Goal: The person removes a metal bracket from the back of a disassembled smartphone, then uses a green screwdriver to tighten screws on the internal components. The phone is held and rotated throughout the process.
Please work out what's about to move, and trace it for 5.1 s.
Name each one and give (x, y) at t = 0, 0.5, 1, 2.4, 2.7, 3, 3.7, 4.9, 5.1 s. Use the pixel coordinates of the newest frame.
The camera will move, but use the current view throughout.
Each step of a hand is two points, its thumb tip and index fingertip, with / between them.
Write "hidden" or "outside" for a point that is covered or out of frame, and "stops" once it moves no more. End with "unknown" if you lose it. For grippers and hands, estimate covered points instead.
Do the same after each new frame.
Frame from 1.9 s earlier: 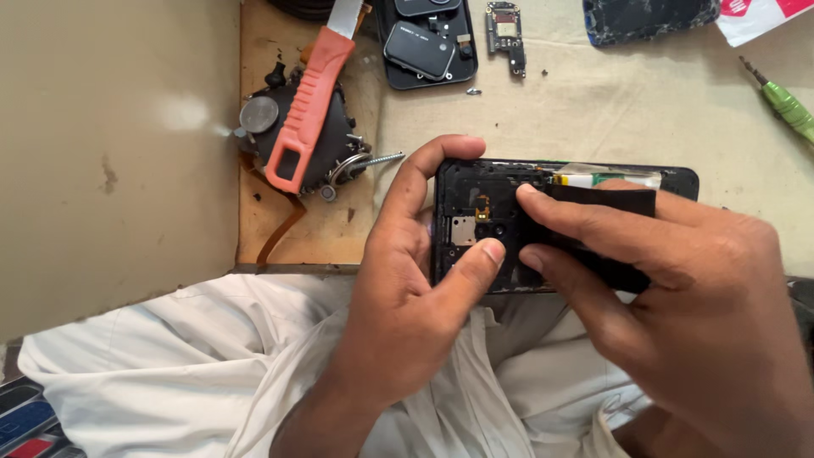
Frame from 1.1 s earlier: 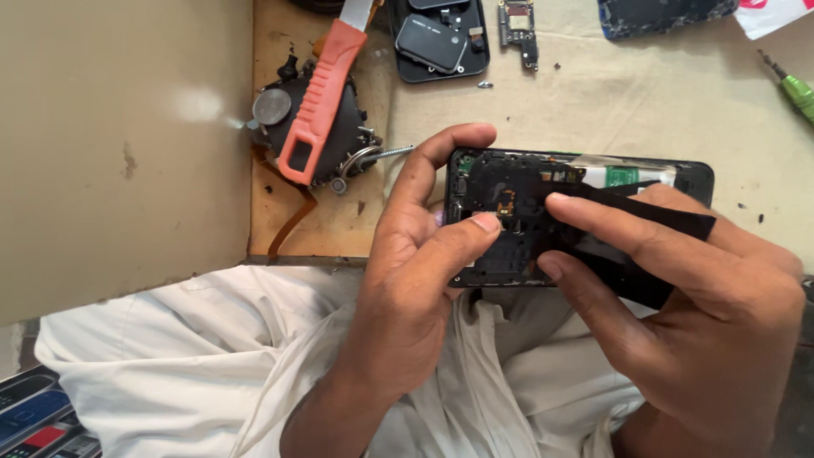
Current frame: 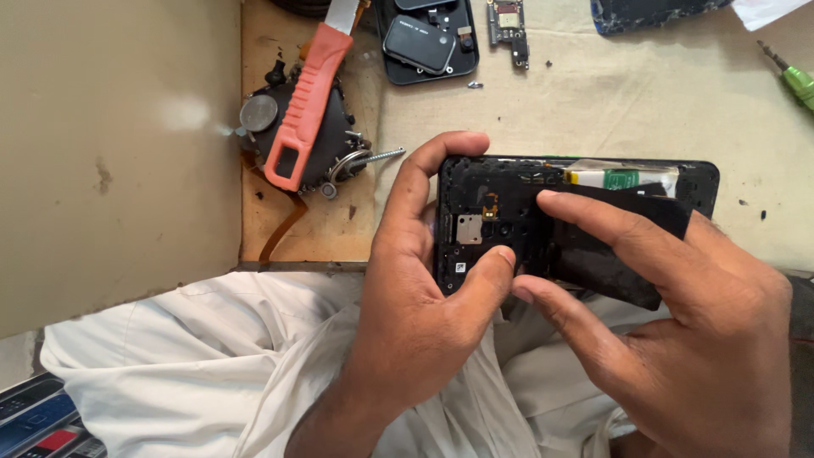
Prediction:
opened black smartphone: (576, 225) (627, 225) (644, 224) outside outside outside outside outside outside
black motherboard cover bracket with film flap: (544, 229) (589, 230) (605, 227) outside outside outside outside outside outside
left hand: (511, 252)/(479, 141) (560, 240)/(521, 142) (576, 237)/(537, 134) outside outside outside outside outside outside
right hand: (523, 286)/(553, 195) (565, 297)/(594, 198) (576, 301)/(604, 212) outside outside outside outside outside outside

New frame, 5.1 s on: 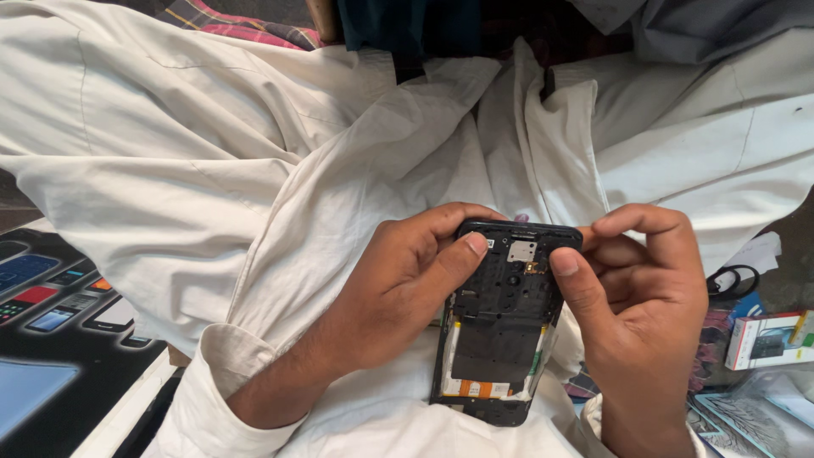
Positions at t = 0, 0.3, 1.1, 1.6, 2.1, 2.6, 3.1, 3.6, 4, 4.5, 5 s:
opened black smartphone: (500, 323) (498, 325) (490, 326) (489, 330) (491, 333) (490, 333) (483, 332) (478, 336) stops
black motherboard cover bracket with film flap: (505, 302) (503, 303) (495, 303) (492, 308) (494, 310) (493, 310) (487, 310) stops
left hand: (478, 239)/(512, 235) (477, 238)/(510, 235) (474, 235)/(491, 245) (503, 246)/(508, 253) (502, 257)/(512, 255) (496, 268)/(506, 248) (481, 300)/(496, 241) (473, 302)/(491, 242) (460, 308)/(492, 250) (455, 300)/(492, 242) (457, 305)/(500, 234)
right hand: (565, 255)/(602, 226) (564, 252)/(594, 229) (555, 270)/(552, 240) (555, 280)/(550, 232) (528, 299)/(526, 245) (517, 300)/(525, 239) (517, 304)/(538, 225) (503, 306)/(528, 225) (514, 336)/(543, 250) (520, 315)/(547, 259) (512, 321)/(541, 256)

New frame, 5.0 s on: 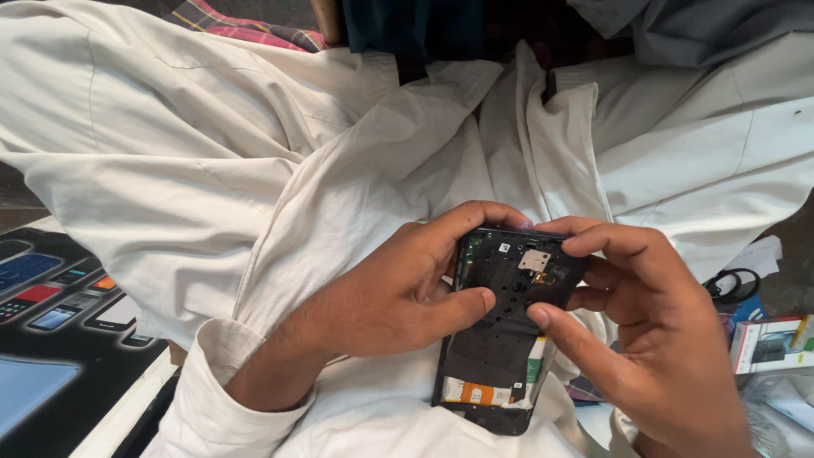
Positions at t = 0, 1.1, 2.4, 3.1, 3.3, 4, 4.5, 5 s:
opened black smartphone: (504, 331) (497, 320) (493, 323) (489, 332) (485, 333) (483, 338) stops
black motherboard cover bracket with film flap: (511, 309) (502, 297) (497, 294) (493, 301) (491, 304) (488, 311) stops
left hand: (486, 300)/(525, 230) (483, 283)/(514, 220) (489, 269)/(509, 225) (485, 302)/(506, 235) (485, 302)/(504, 236) (482, 290)/(503, 246) (484, 281)/(504, 248) (488, 265)/(496, 259)
right hand: (539, 316)/(569, 251) (523, 300)/(556, 208) (522, 281)/(542, 227) (511, 293)/(544, 232) (510, 297)/(541, 235) (514, 297)/(549, 238) (512, 296)/(546, 245) (518, 284)/(544, 235)

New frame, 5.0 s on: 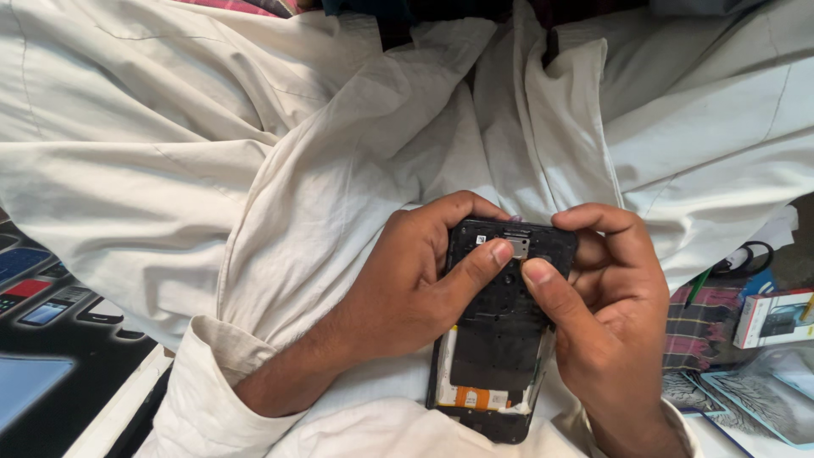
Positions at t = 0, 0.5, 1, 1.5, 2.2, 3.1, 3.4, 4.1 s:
black motherboard cover bracket with film flap: (504, 303) (504, 309) (507, 316) (498, 310) (506, 323) (506, 405) stops
left hand: (506, 253)/(513, 245) (501, 277)/(516, 240) (497, 298)/(524, 239) (491, 291)/(512, 239) (484, 307)/(523, 243) (465, 303)/(533, 233) (471, 305)/(535, 228) (476, 306)/(529, 224)
right hand: (537, 270)/(562, 218) (528, 273)/(544, 216) (537, 315)/(577, 222) (524, 289)/(533, 222) (531, 325)/(567, 231) outside/(557, 450) outside/(552, 445) outside/(561, 437)

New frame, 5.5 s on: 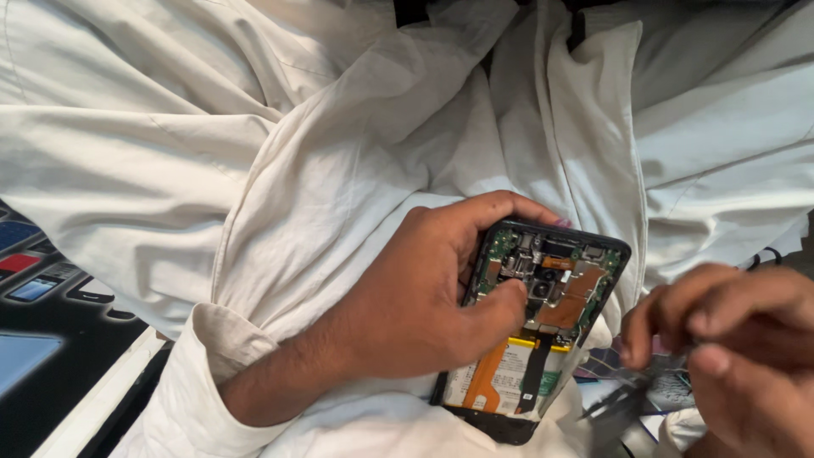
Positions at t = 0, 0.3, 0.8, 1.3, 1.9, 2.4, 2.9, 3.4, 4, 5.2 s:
opened black smartphone: (527, 328) (529, 325) (534, 327) (517, 312) (505, 310) (503, 308) (504, 311) (503, 315) (506, 318) (499, 314)
black motherboard cover bracket with film flap: (636, 388) (630, 359) (607, 387) (636, 345) (509, 296) (508, 290) (510, 292) (511, 294) (512, 296) (504, 290)
left hand: (521, 292)/(556, 239) (522, 291)/(549, 232) (530, 295)/(558, 250) (514, 268)/(546, 229) (525, 247)/(540, 229) (514, 269)/(540, 215) (512, 266)/(536, 216) (514, 268)/(537, 224) (520, 257)/(538, 234) (502, 265)/(522, 221)
right hand: (692, 352)/(692, 307) (664, 330)/(633, 285) (628, 353)/(612, 275) (689, 324)/(703, 294) (588, 262)/(605, 243) (533, 309)/(576, 229) (554, 298)/(585, 224) (564, 259)/(566, 227) (577, 246)/(567, 241) (550, 277)/(534, 244)

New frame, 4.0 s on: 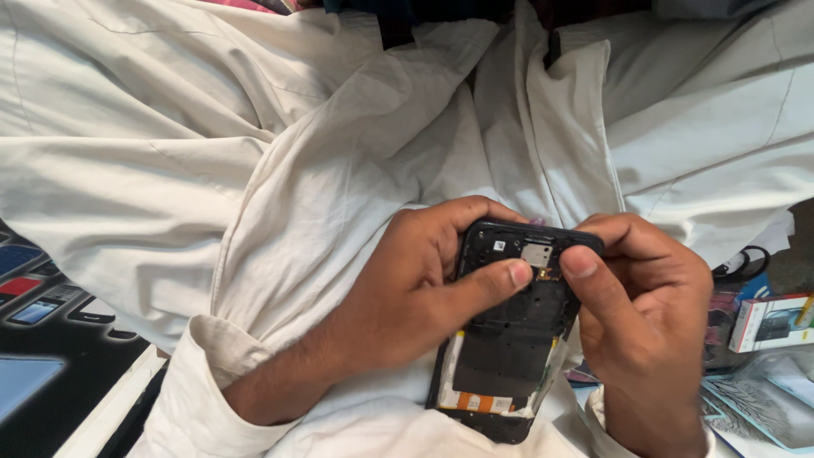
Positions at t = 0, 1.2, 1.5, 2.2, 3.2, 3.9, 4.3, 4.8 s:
opened black smartphone: (510, 331) (503, 327) (528, 345) (569, 397) (522, 357) (519, 366) (531, 353) (629, 303)
black motherboard cover bracket with film flap: (515, 309) (507, 303) (531, 332) (568, 400) (526, 331) (523, 336) (533, 321) (645, 265)
left hand: (521, 273)/(537, 249) (504, 280)/(521, 235) (525, 328)/(544, 276) (558, 345)/(574, 343) (540, 267)/(539, 280) (527, 327)/(542, 276) (532, 311)/(552, 244) (638, 247)/(687, 190)
right hand: (575, 258)/(565, 253) (551, 288)/(533, 257) (610, 299)/(569, 298) (648, 347)/(609, 335) (549, 334)/(537, 277) (548, 325)/(538, 284) (560, 305)/(547, 259) (698, 247)/(670, 181)

